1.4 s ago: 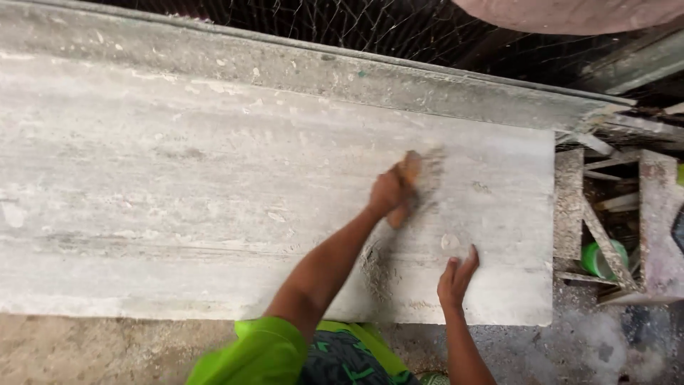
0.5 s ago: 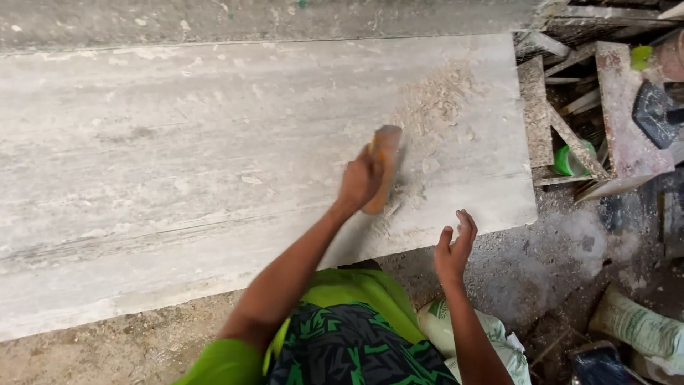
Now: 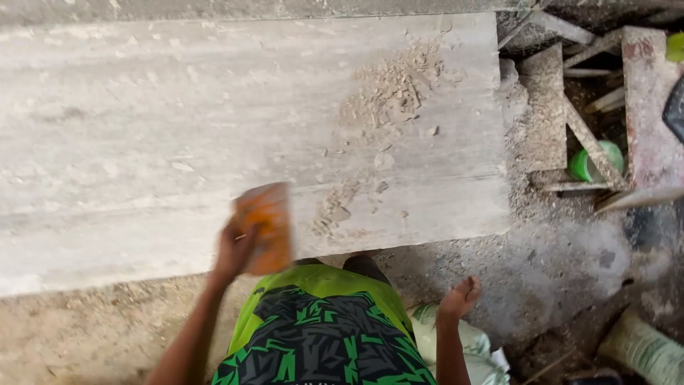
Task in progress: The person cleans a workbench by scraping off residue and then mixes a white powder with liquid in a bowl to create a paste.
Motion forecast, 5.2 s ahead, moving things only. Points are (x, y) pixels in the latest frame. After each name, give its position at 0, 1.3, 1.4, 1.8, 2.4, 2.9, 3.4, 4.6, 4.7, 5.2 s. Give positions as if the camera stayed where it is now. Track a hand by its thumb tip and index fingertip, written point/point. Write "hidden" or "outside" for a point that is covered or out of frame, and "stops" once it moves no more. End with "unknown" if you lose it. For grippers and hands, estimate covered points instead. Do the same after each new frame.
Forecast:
orange plastic scraper: (266, 228) (251, 189) (227, 187) (457, 97) (418, 51) (432, 101) (460, 105) (507, 170) (517, 171) (551, 253)
left hand: (257, 226)/(255, 225) (252, 182)/(235, 176) (225, 185)/(205, 174) (454, 84)/(441, 79) (417, 63)/(410, 46) (429, 84)/(424, 87) (458, 97)/(452, 94) (501, 160)/(495, 140) (517, 165)/(510, 142) (537, 263)/(540, 238)
right hand: (469, 279)/(477, 278) (512, 174)/(516, 166) (513, 173)/(519, 164) (512, 167)/(519, 160) (509, 165)/(516, 159) (507, 168)/(517, 160) (515, 172)/(521, 160) (546, 224)/(533, 216) (553, 218)/(539, 209) (533, 241)/(522, 238)

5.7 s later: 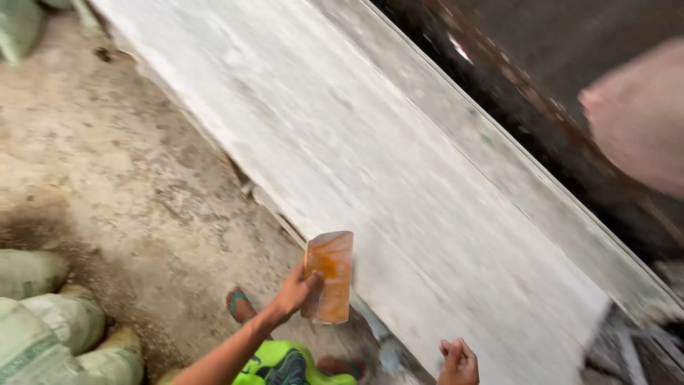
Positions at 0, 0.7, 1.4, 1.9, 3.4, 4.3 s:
orange plastic scraper: (329, 276) (50, 158) outside outside outside outside
left hand: (319, 273)/(325, 262) (25, 159)/(44, 169) outside outside outside outside
right hand: (459, 341)/(457, 345) (155, 146)/(162, 159) outside outside outside outside

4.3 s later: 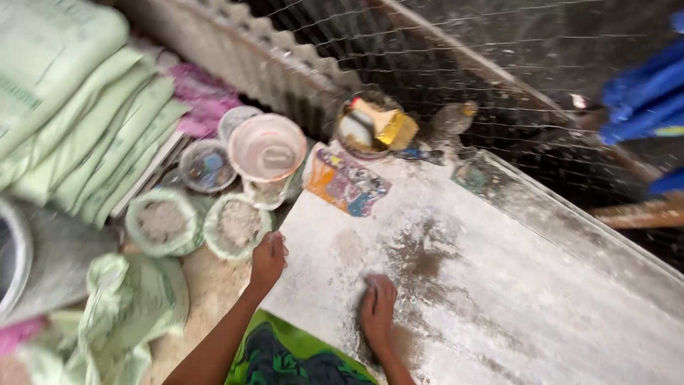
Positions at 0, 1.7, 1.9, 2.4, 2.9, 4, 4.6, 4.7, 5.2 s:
clear oil bottle with blue cap: (211, 164) (155, 169) (172, 202) (323, 282) (359, 246) (319, 200) stops
left hand: (276, 235)/(283, 244) (135, 154)/(143, 149) (138, 187)/(143, 171) (359, 264)/(343, 244) (393, 226)/(386, 205) (309, 167)/(305, 183) stops

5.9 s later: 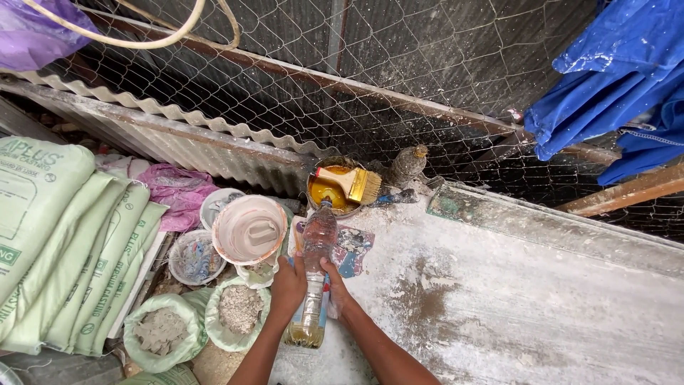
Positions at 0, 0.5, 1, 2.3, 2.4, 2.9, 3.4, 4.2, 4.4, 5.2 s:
clear oil bottle with blue cap: (314, 276) (313, 276) (315, 276) (332, 324) (332, 337) outside (167, 290) (204, 255) stops
plaster-coated orange bucket: (250, 230) (250, 230) (250, 230) (250, 230) (250, 230) (250, 230) (250, 230) (250, 230) (250, 230) (272, 328)
left hand: (297, 253)/(293, 264) (298, 251)/(291, 261) (301, 254)/(287, 256) (338, 328)/(325, 300) (331, 354)/(339, 325) outside (93, 278)/(91, 269) (167, 255)/(165, 253) (209, 251)/(211, 254) (223, 372)/(222, 354)
right hand: (320, 258)/(311, 261) (321, 257)/(310, 260) (322, 259)/(312, 260) (320, 367)/(332, 324) (322, 381)/(334, 327) outside/(316, 368) (238, 329)/(249, 295) (252, 325)/(264, 312) (255, 322)/(260, 306) (312, 366)/(324, 341)

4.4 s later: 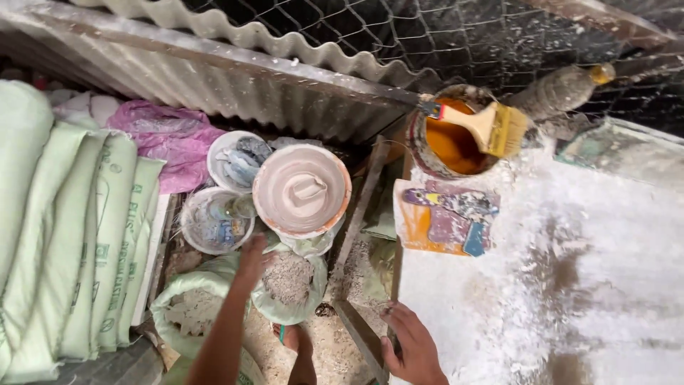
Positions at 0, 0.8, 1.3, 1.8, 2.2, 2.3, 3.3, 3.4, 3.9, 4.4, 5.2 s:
plaster-coated orange bucket: (301, 190) (433, 356) (544, 369) outside stops
small white plastic scoop: (307, 190) (307, 190) outside outside outside outside outside outside outside outside outside
putty knife with purple handle: (450, 201) (450, 201) (450, 201) (450, 201) (450, 201) (450, 201) (450, 201) (450, 201) (469, 211) outside outside
left hand: (261, 231)/(257, 230) outside outside outside outside outside outside outside (431, 216)/(428, 196) outside outside
right hand: (381, 336)/(381, 314) outside (552, 378)/(535, 338) outside outside/(596, 380) outside/(589, 375) outside/(621, 376) outside/(611, 384) outside/(614, 364) outside/(613, 352) outside/(629, 347)

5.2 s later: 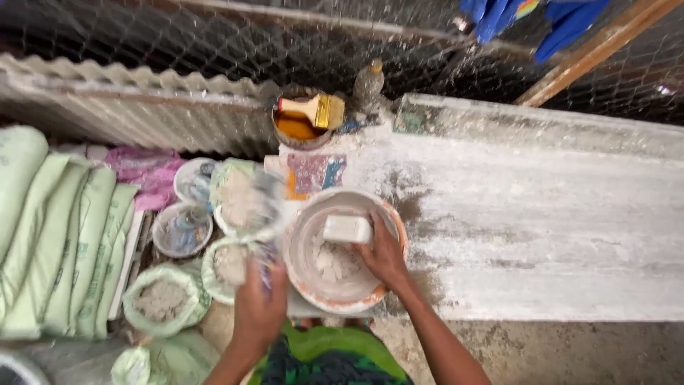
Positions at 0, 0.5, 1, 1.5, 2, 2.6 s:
plaster-coated orange bucket: (343, 250) (343, 250) (343, 250) (352, 242) (359, 263) (333, 261)
small white plastic scoop: (347, 229) (369, 221) (381, 189) (358, 161) stops
putty knife with purple handle: (266, 230) (287, 193) stops
left hand: (286, 274)/(281, 266) (288, 216)/(284, 221) (290, 226)/(287, 203) (305, 220)/(313, 210) (284, 219)/(299, 213) (278, 212)/(295, 212)
right hand: (349, 247)/(368, 207) (377, 211)/(364, 218) (401, 185)/(392, 193) (390, 220)/(386, 204) (388, 217)/(374, 207) (394, 226)/(376, 225)

